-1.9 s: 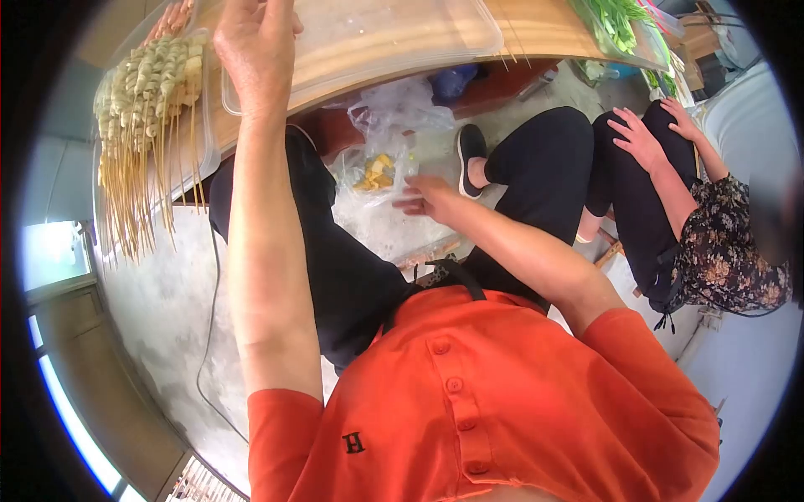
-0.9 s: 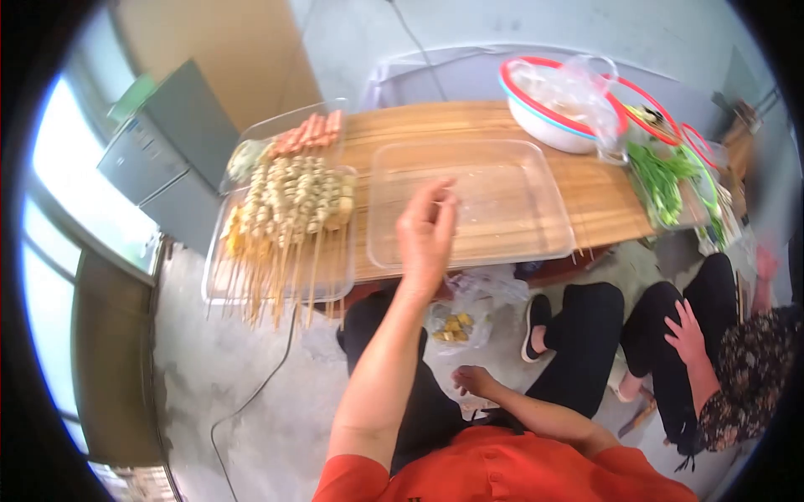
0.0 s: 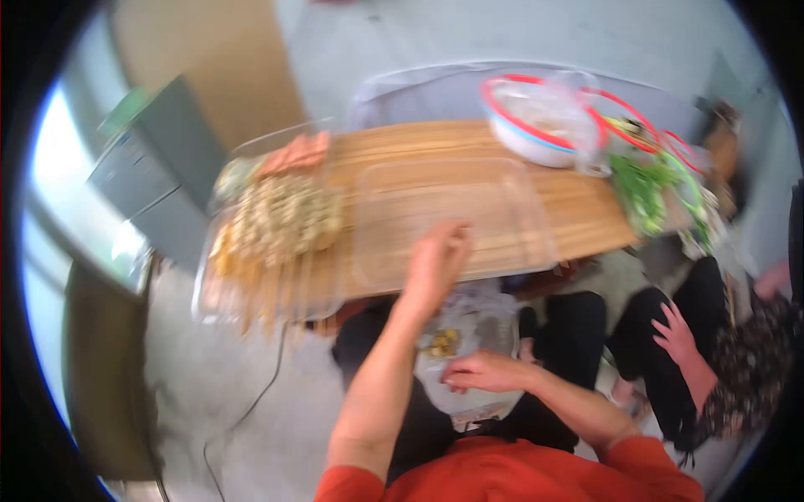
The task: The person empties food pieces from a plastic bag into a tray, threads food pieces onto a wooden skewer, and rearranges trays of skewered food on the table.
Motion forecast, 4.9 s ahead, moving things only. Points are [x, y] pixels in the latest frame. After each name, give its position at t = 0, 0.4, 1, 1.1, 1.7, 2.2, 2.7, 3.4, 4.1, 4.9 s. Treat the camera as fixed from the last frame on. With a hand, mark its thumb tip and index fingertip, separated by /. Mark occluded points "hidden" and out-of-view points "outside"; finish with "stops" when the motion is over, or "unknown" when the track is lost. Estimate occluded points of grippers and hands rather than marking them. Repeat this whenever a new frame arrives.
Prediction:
left hand: [466, 240]/[467, 223] [482, 239]/[483, 224] [492, 237]/[493, 223] [493, 237]/[494, 224] [474, 224]/[471, 211] [486, 265]/[487, 230] [490, 251]/[506, 259] [477, 231]/[487, 217] [430, 216]/[453, 201] [351, 223]/[399, 184]
right hand: [448, 381]/[447, 385] [485, 434]/[499, 408] [437, 441]/[441, 413] [436, 439]/[437, 413] [458, 313]/[460, 309] [407, 309]/[420, 296] [447, 241]/[431, 275] [456, 201]/[454, 214] [438, 195]/[440, 173] [365, 257]/[385, 207]

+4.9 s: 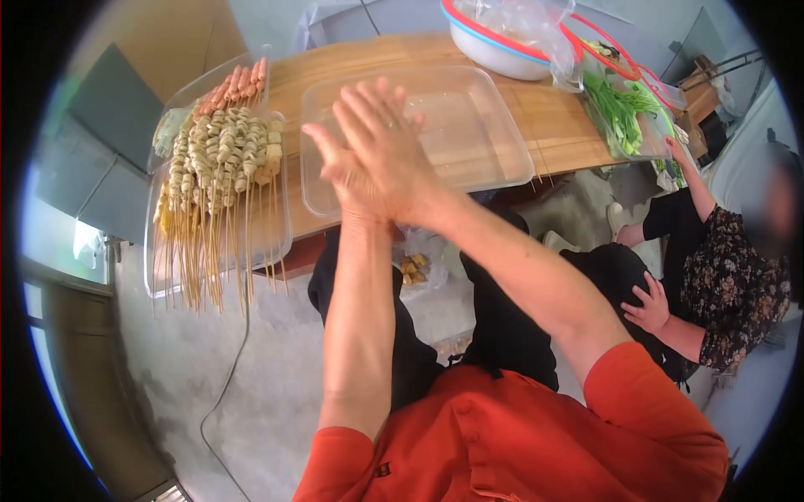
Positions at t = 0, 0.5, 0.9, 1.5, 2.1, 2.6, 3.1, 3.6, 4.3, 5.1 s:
left hand: [304, 130]/[360, 82] [320, 116]/[385, 69] [355, 101]/[419, 68] [523, 169]/[511, 107] [559, 208]/[534, 122] [570, 232]/[535, 112] [325, 124]/[287, 77] [401, 105]/[369, 72] [578, 299]/[578, 288] [662, 348]/[660, 337]
right hand: [325, 171]/[345, 110] [319, 155]/[334, 88] [453, 61]/[404, 74] [488, 93]/[427, 94] [527, 80]/[465, 71] [540, 91]/[483, 63] [564, 208]/[516, 206] [540, 226]/[526, 238] [468, 380]/[474, 355] [426, 390]/[430, 380]

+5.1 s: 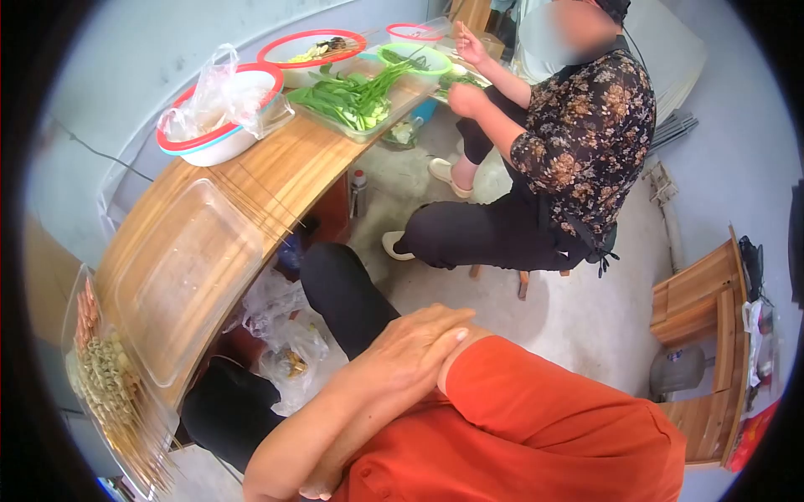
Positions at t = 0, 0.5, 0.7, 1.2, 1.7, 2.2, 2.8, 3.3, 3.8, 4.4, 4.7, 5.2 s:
clear plastic bag for tofu pieces: [220, 104] [220, 104] [220, 104] [220, 104] [220, 104] [220, 104] [203, 105] [179, 110] [196, 106] [186, 112] [184, 110] [174, 104]
left hand: [461, 334]/[470, 309] [503, 392]/[525, 314] [477, 414]/[501, 313] [424, 355]/[432, 292] [360, 358]/[336, 302] [314, 321]/[319, 275] [277, 328]/[274, 304] [291, 334]/[289, 313] [291, 324]/[289, 306] [286, 327]/[281, 308] [285, 329]/[278, 310] [273, 311]/[267, 294]
right hand: [321, 464]/[322, 453] [278, 435]/[280, 426] [270, 426]/[272, 418] [247, 410]/[249, 404] [264, 351]/[266, 347] [224, 238]/[225, 241] [245, 90]/[248, 89] [201, 130]/[192, 133] [235, 97]/[248, 62] [206, 73]/[204, 77] [194, 43]/[191, 48] [183, 20]/[179, 28]

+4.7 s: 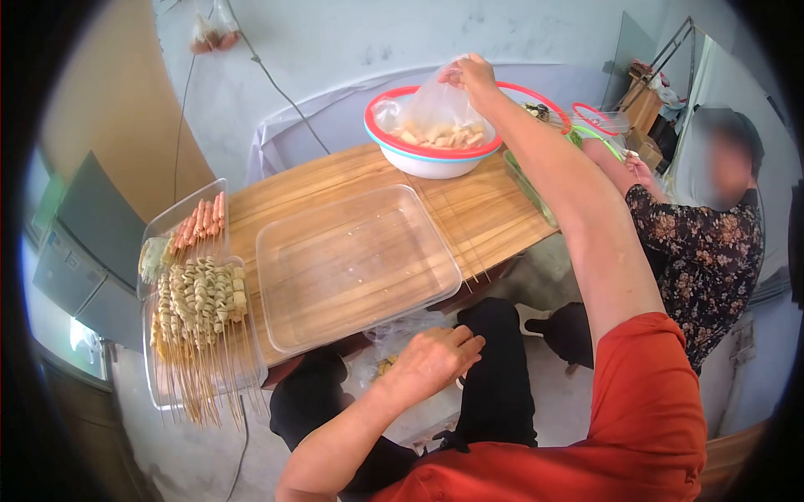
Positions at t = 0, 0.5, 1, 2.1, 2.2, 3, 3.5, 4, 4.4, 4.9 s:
clear plastic bag for tofu pieces: [436, 118] [435, 109] [430, 144] [375, 262] [375, 262] [373, 265] [371, 262] [361, 257] [332, 231] [351, 244]
left hand: [476, 361]/[480, 343] [471, 341]/[474, 326] [367, 251]/[359, 228] [319, 274]/[317, 275] [318, 273]/[316, 272] [296, 242]/[293, 240] [285, 274]/[280, 273] [251, 255]/[257, 257] [205, 184]/[211, 185] [335, 133]/[337, 131]
right hand: [459, 60]/[452, 62] [461, 34]/[453, 38] [453, 7]/[440, 13] [436, 273]/[443, 268] [439, 272]/[446, 268] [434, 189]/[438, 186] [421, 207]/[422, 205] [410, 198]/[418, 205] [394, 121]/[391, 130] [346, 187]/[351, 160]

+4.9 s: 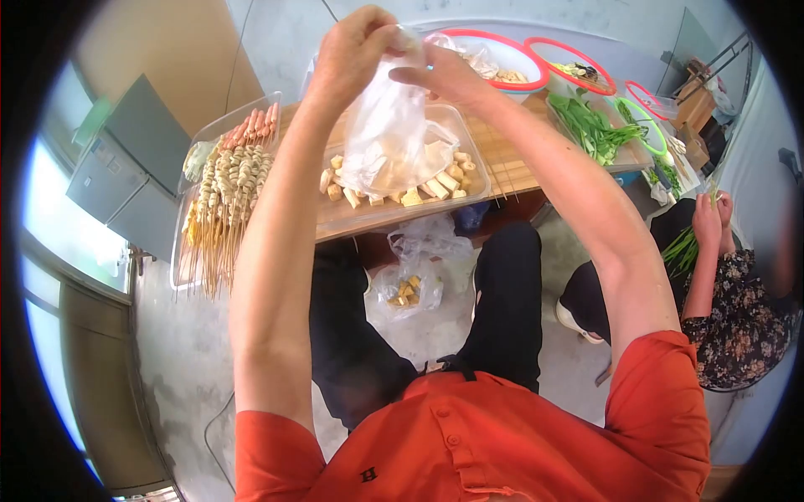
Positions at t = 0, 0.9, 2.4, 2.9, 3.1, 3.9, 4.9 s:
clear plastic bag for tofu pieces: [392, 123] [407, 142] [384, 128] [384, 122] [394, 123] [468, 66] [468, 88]
left hand: [390, 27]/[392, 29] [373, 82]/[372, 82] [346, 84]/[345, 82] [351, 79]/[343, 75] [369, 88]/[358, 84] [403, 61]/[390, 29] [428, 131]/[432, 127]
right hand: [395, 74]/[401, 60] [422, 105]/[422, 109] [399, 45]/[403, 49] [396, 31]/[398, 38] [385, 10]/[383, 20] [491, 57]/[480, 51] [485, 86]/[474, 74]

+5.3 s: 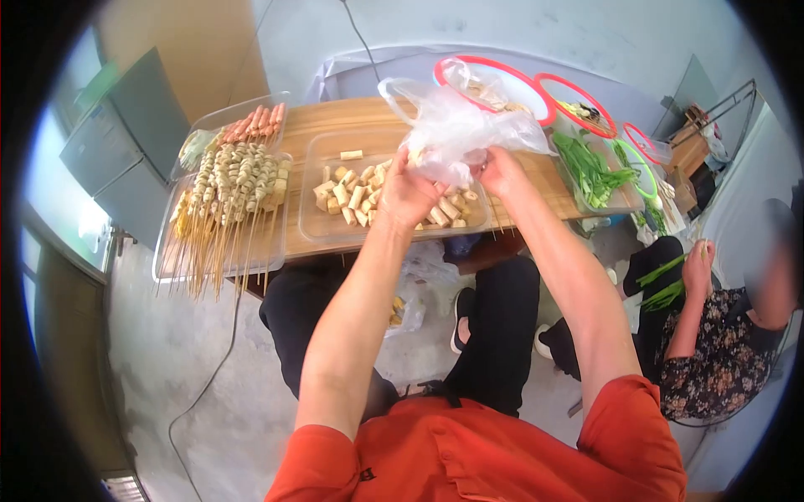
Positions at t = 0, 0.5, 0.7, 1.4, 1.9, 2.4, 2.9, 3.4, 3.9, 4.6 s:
clear plastic bag for tofu pieces: [459, 128] [458, 119] [472, 116] [400, 318] [402, 268] [404, 278] [418, 266] [437, 248] stops
left hand: [411, 145]/[434, 138] [347, 166]/[386, 147] [355, 144]/[390, 147] [337, 128]/[352, 131] [339, 130]/[358, 133] [335, 131]/[360, 130] [350, 129]/[372, 126] [347, 124]/[363, 131] [531, 332]/[536, 303] [464, 200]/[472, 176]
right hand: [482, 144]/[476, 141] [505, 125]/[498, 124] [534, 116]/[527, 111] [416, 283]/[415, 286] [427, 239]/[424, 242] [428, 270]/[428, 276] [424, 262]/[423, 264] [415, 287]/[409, 287] [502, 288]/[482, 261] [528, 235]/[532, 223]

